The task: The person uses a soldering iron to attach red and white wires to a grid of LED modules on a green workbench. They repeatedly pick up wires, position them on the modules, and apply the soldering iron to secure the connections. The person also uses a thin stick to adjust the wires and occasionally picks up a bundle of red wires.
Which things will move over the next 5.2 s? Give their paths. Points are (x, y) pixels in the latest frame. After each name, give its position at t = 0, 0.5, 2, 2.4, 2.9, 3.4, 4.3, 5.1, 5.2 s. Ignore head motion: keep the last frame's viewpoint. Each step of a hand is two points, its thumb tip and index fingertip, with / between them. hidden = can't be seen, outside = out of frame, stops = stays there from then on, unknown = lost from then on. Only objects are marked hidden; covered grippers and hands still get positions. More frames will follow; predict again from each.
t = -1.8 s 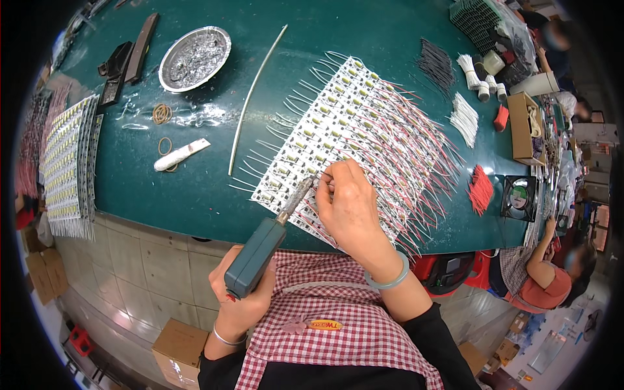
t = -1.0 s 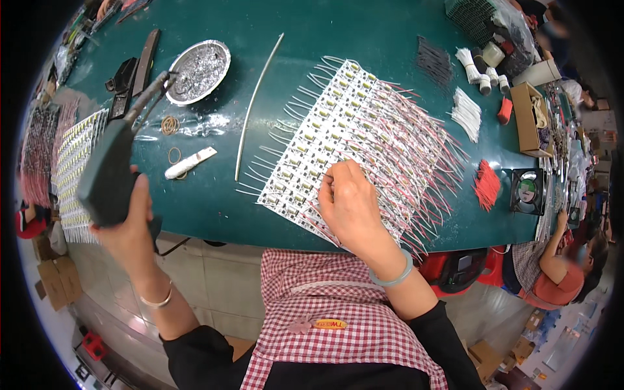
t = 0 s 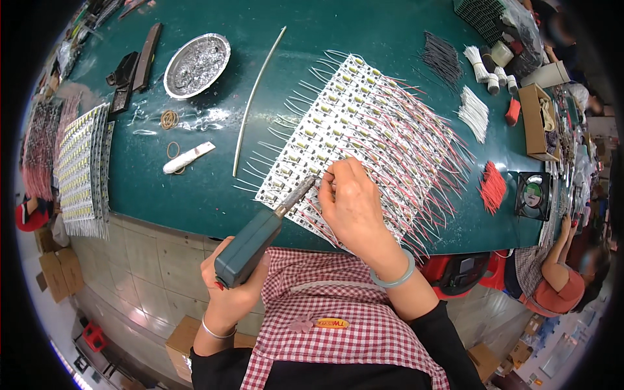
dark green soldering gun: (253, 241) (241, 246) (243, 257) (253, 257) (248, 259) (245, 261) (237, 261) (248, 270) (249, 269)
left hand: (265, 255)/(259, 244) (259, 261)/(249, 241) (260, 271)/(249, 255) (264, 269)/(257, 259) (261, 271)/(254, 262) (260, 275)/(252, 262) (255, 272)/(244, 261) (259, 283)/(253, 273) (259, 282)/(253, 274)
right hand: (327, 182)/(333, 180) (327, 182)/(334, 180) (324, 196)/(326, 192) (324, 196)/(325, 192) (323, 196)/(326, 192) (323, 194)/(326, 191) (356, 197)/(348, 184) (318, 208)/(322, 206) (317, 209)/(321, 207)

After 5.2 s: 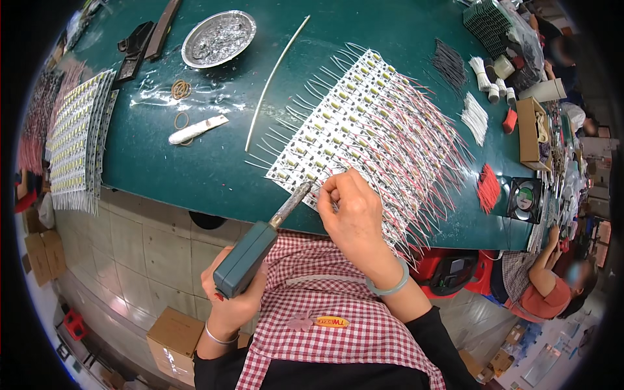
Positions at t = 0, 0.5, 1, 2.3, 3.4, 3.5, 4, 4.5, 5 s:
dark green soldering gun: (251, 253) (248, 254) (232, 242) (220, 257) (249, 265) (250, 265) (240, 270) (128, 185) (122, 88)
left hand: (260, 267)/(255, 257) (259, 266)/(253, 257) (251, 258)/(233, 240) (243, 271)/(227, 252) (260, 277)/(253, 266) (261, 277)/(253, 267) (257, 281)/(249, 269) (156, 189)/(150, 176) (124, 87)/(130, 96)
right hand: (325, 194)/(330, 192) (326, 193)/(330, 192) (323, 192)/(328, 191) (320, 206)/(325, 202) (315, 201)/(320, 199) (316, 201)/(320, 199) (316, 201)/(320, 200) (318, 203)/(322, 202) (324, 224)/(327, 183)

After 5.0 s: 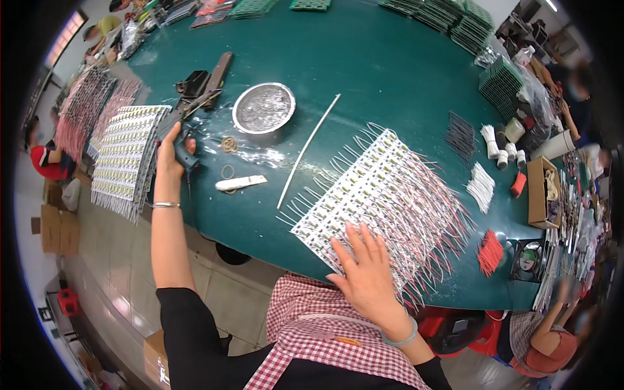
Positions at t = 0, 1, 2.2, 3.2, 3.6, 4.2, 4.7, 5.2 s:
thin white stick: (303, 149) (377, 261) (288, 244) (285, 242) (293, 233) (305, 219) (331, 190) (333, 194)
left hand: (176, 124)/(180, 133) (322, 283)/(327, 272) (254, 298)/(256, 292) (245, 305)/(245, 296) (255, 293)/(254, 284) (269, 259)/(269, 260) (287, 236)/(286, 236) (291, 237)/(290, 236)
right hand: (333, 275)/(338, 243) (411, 264)/(393, 238) (336, 219)/(330, 193) (341, 219)/(333, 193) (343, 219)/(336, 192) (359, 211)/(351, 184) (354, 207)/(353, 188) (371, 201)/(367, 181)

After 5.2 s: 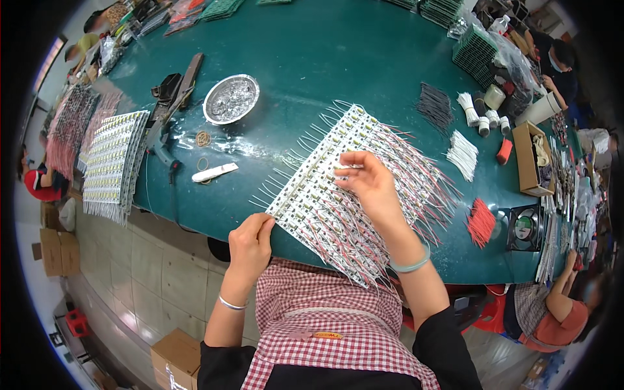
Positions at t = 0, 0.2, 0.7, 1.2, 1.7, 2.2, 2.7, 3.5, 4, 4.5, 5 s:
thin white stick: (307, 174) (311, 171) (308, 182) (313, 182) (322, 199) (298, 259) (259, 213) (308, 206) (302, 170) (313, 163) (316, 158)
left hand: (269, 220)/(269, 220) (272, 218)/(270, 217) (272, 225)/(273, 223) (281, 230)/(282, 224) (295, 237)/(296, 231) (248, 296)/(248, 286) (238, 267)/(238, 258) (293, 228)/(294, 220) (279, 226)/(280, 206) (254, 235)/(262, 213) (261, 219)/(270, 197)
right hand: (347, 177)/(341, 157) (358, 149)/(344, 138) (352, 150)/(341, 146) (355, 151)/(347, 148) (343, 170)/(329, 163) (339, 202)/(321, 191) (311, 220)/(296, 212) (321, 221)/(312, 201) (326, 221)/(308, 201) (370, 178)/(355, 155) (360, 188)/(350, 162)

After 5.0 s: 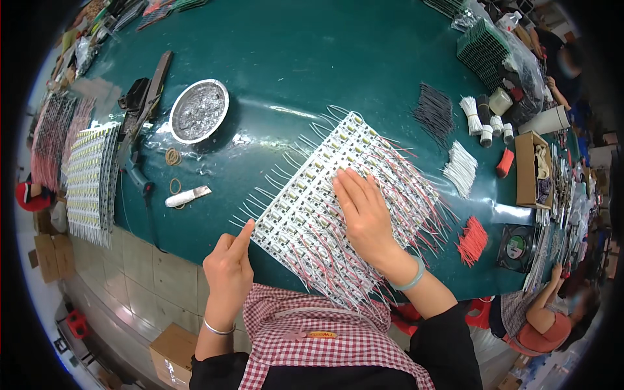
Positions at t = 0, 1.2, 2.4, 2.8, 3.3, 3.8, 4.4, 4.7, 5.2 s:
thin white stick: (297, 174) (326, 147) (328, 151) (338, 164) (342, 160) (343, 160) (261, 161) (252, 131) (252, 132)
white LED module panel with wires: (337, 202) (337, 202) (337, 202) (337, 202) (337, 202) (337, 202) (347, 205) (355, 230) (359, 233)
left hand: (242, 242)/(249, 221) (293, 181)/(306, 159) (297, 180)/(312, 160) (304, 192)/(327, 166) (312, 198)/(334, 163) (319, 193)/(337, 162) (244, 187)/(250, 161) (234, 157)/(241, 131) (207, 186)/(207, 168)
right hand: (345, 207)/(334, 180) (334, 214)/(326, 196) (376, 119)/(371, 117) (387, 129)/(374, 126) (390, 130)/(376, 125) (382, 139)/(375, 127) (337, 239)/(339, 199) (343, 264)/(339, 228) (451, 258)/(462, 254)

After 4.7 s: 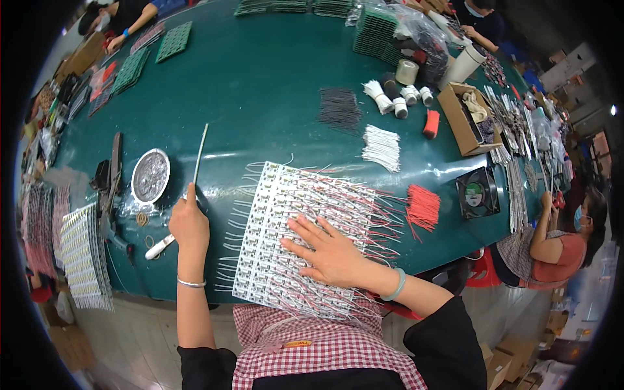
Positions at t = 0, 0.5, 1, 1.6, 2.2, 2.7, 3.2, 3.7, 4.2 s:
dark green soldering gun: (105, 224) (105, 224) (105, 224) (107, 220) (112, 224) (103, 242) hidden (78, 295) (125, 284)
left hand: (191, 207)/(191, 184) (177, 236)/(173, 222) (142, 255)/(134, 243) (115, 243)/(113, 249) (129, 226)/(121, 241) (126, 243)/(121, 255) (58, 293)/(50, 283) unknown
right hand: (302, 269)/(286, 239) (410, 233)/(418, 225) (421, 216)/(428, 213) (421, 201)/(424, 194) (425, 214)/(427, 205) (427, 206)/(426, 203) (429, 208)/(428, 201) (424, 211)/(425, 208) (410, 186)/(408, 179)

